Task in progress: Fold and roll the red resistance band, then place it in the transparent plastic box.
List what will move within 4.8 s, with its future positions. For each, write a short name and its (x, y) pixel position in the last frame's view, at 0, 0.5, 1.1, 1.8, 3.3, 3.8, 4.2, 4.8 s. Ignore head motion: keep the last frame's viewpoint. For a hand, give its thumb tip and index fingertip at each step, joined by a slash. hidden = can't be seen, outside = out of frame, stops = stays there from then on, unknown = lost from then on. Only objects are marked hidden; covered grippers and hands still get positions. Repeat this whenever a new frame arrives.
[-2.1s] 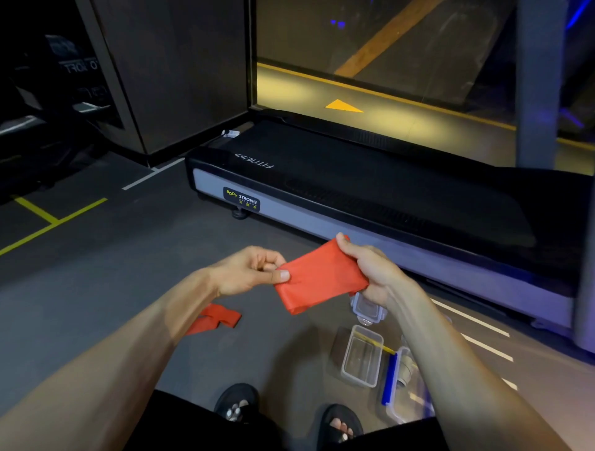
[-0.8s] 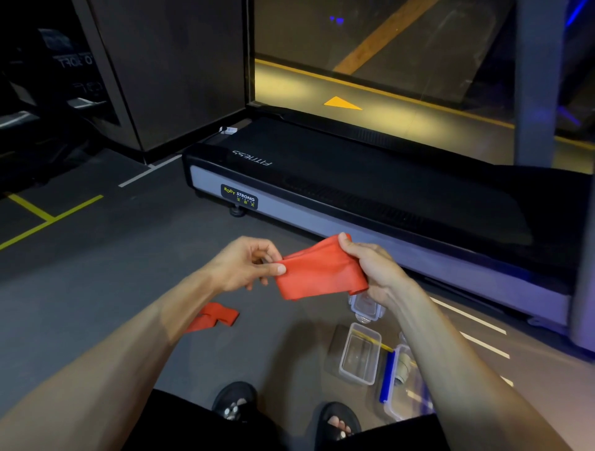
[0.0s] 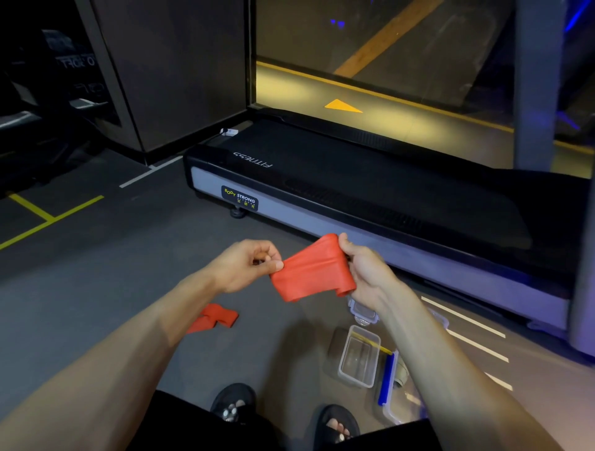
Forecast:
wide red resistance band: (315, 271) (316, 271) (317, 267) (316, 264) (314, 247) (326, 240) (343, 266) (357, 348)
left hand: (282, 265)/(278, 268) (288, 267)/(282, 271) (294, 256)/(287, 261) (301, 249)/(295, 254) (304, 226)/(313, 237) (334, 228)/(326, 231) (346, 261)/(342, 254) (347, 349)/(343, 339)
right hand: (338, 234)/(323, 247) (321, 233)/(320, 252) (330, 234)/(318, 248) (319, 235)/(315, 247) (322, 226)/(319, 233) (329, 215)/(321, 238) (345, 251)/(345, 255) (353, 334)/(369, 338)

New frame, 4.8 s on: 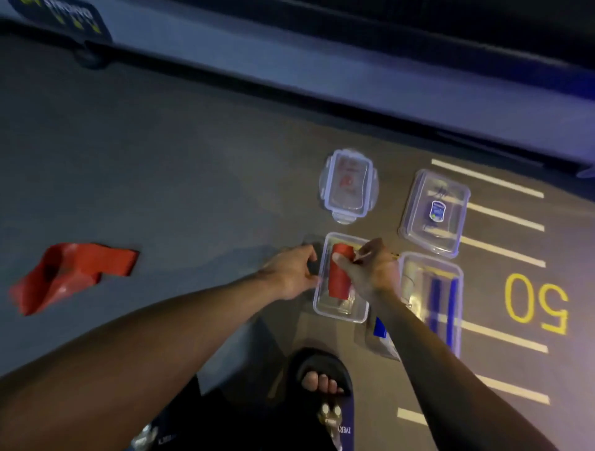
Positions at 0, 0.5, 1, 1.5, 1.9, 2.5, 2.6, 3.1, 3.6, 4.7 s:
wide red resistance band: (340, 271) (332, 262) (333, 261) (335, 266) stops
narrow red resistance band: (70, 271) (70, 271) (70, 271) (70, 271) (75, 271) (109, 224) (117, 212) outside hidden hidden
left hand: (323, 280)/(316, 264) (323, 285)/(329, 236) (321, 287)/(317, 243) (156, 280)/(154, 263) (137, 266)/(115, 260) outside outside unknown
right hand: (331, 254)/(358, 254) (332, 252)/(342, 252) (336, 264)/(341, 261) (231, 274)/(222, 258) (213, 276)/(204, 261) (207, 236)/(178, 226) (99, 168)/(46, 129) unknown

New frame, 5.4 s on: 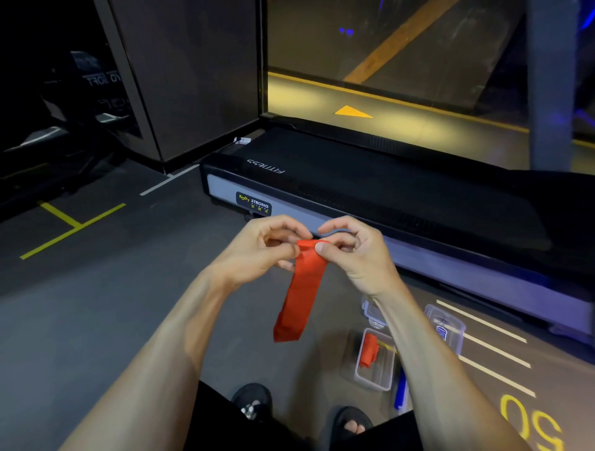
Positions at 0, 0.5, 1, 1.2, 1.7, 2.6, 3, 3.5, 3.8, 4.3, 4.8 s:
narrow red resistance band: (301, 289) (294, 288) (307, 283) (299, 275) (319, 245) (318, 276) (318, 275) (311, 270) (312, 263) (324, 276) (322, 268)
left hand: (300, 250)/(308, 238) (305, 250)/(307, 248) (300, 244)/(306, 234) (304, 242)/(309, 232) (318, 223)/(321, 215) (330, 227)/(328, 232) (324, 231)/(324, 237) (324, 225)/(315, 245) (323, 229)/(320, 239) (331, 243)/(339, 248) (332, 246)/(339, 249)
right hand: (316, 248)/(319, 235) (315, 250)/(314, 244) (309, 244)/(313, 238) (313, 243)/(319, 239) (322, 223)/(322, 214) (334, 231)/(336, 227) (335, 236)/(334, 233) (330, 233)/(329, 228) (329, 232)/(328, 228) (342, 231)/(342, 231) (337, 240)/(343, 235)

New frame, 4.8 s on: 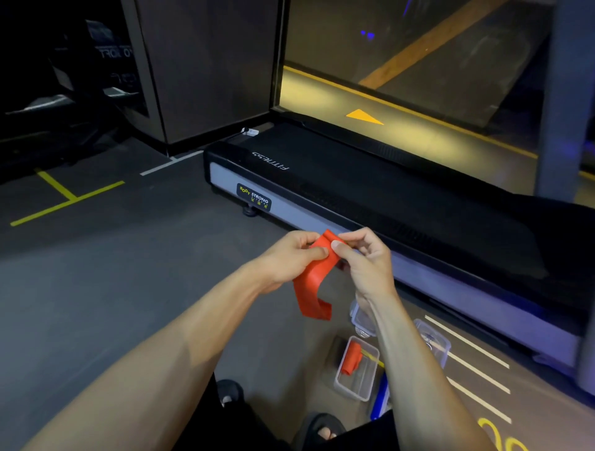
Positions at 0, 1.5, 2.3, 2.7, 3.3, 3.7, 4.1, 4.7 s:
narrow red resistance band: (314, 274) (289, 279) (289, 283) stops
left hand: (327, 252)/(334, 255) (320, 260)/(312, 267) (328, 259)/(321, 273) (328, 247)/(324, 272) (320, 250)/(309, 275) (318, 256)/(315, 278) (318, 256)/(314, 280) (317, 262)/(308, 281)
right hand: (333, 246)/(339, 242) (321, 252)/(324, 252) (322, 266)/(338, 260) (315, 267)/(334, 259) (321, 256)/(318, 260) (320, 260)/(323, 263) (311, 268)/(327, 265) (319, 267)/(318, 267)

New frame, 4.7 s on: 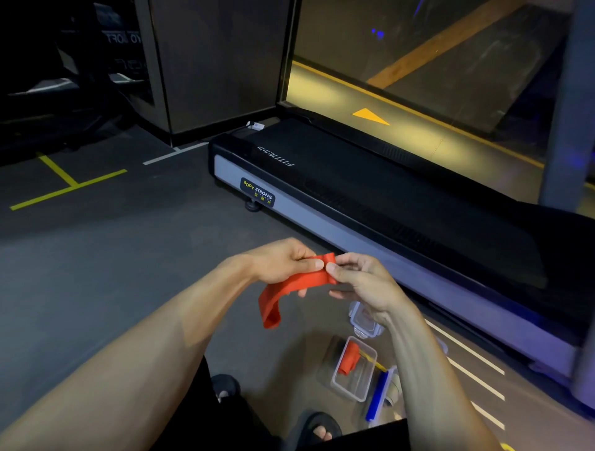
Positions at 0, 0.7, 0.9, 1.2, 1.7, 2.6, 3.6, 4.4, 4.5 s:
narrow red resistance band: (295, 283) (297, 282) (295, 283) (297, 282) (299, 282) (296, 283) (300, 281) (309, 278) (309, 278)

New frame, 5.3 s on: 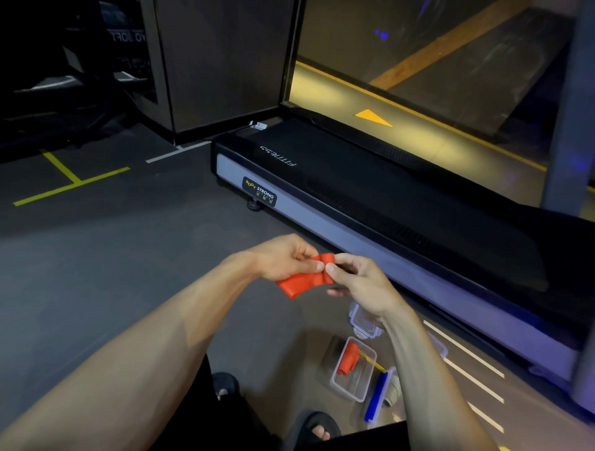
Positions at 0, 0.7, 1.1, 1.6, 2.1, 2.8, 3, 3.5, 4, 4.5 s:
narrow red resistance band: (308, 277) (317, 272) (319, 273) (319, 272) (324, 268) (321, 269) (327, 269) (339, 269) (343, 254) (370, 231)
left hand: (323, 265)/(309, 275) (327, 261)/(307, 270) (331, 259)/(315, 271) (326, 264)/(312, 271) (327, 263)/(318, 269) (325, 264)/(317, 265) (327, 263)/(317, 269) (325, 263)/(326, 276) (337, 249)/(328, 263) (362, 241)/(363, 233)
right hand: (325, 266)/(318, 263) (328, 271)/(337, 263) (323, 272)/(335, 261) (330, 269)/(324, 264) (322, 267)/(339, 265) (324, 269)/(321, 265) (328, 274)/(330, 268) (321, 276)/(349, 269) (329, 264)/(342, 258) (378, 234)/(363, 231)

